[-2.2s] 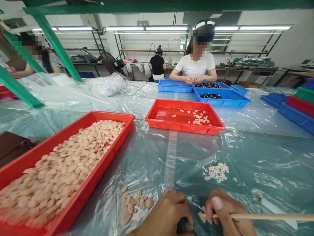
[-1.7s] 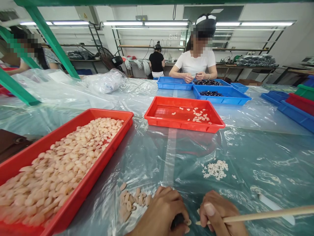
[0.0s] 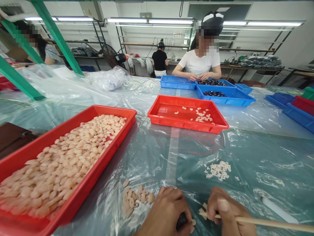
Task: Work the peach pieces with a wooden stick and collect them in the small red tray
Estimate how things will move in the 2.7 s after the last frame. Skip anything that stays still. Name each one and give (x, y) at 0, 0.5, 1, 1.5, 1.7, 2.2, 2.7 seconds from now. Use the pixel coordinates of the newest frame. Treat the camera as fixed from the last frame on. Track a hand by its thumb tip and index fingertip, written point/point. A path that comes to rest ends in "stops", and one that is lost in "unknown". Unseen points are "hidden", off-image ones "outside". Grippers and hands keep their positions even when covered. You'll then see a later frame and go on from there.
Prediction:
wooden stick: (265, 223) (269, 212) (263, 224) (246, 213) (226, 215) (222, 210) (218, 208)
left hand: (188, 231)/(192, 226) (181, 234)/(189, 207) (172, 214)/(183, 219) (187, 223)/(194, 226) (183, 225)/(193, 223) (184, 220)/(194, 232) (187, 219)/(204, 199)
right hand: (219, 199)/(211, 223) (220, 194)/(212, 221) (205, 202)/(204, 224) (218, 202)/(210, 204) (220, 211)/(215, 225) (216, 205)/(218, 219) (213, 200)/(212, 213)

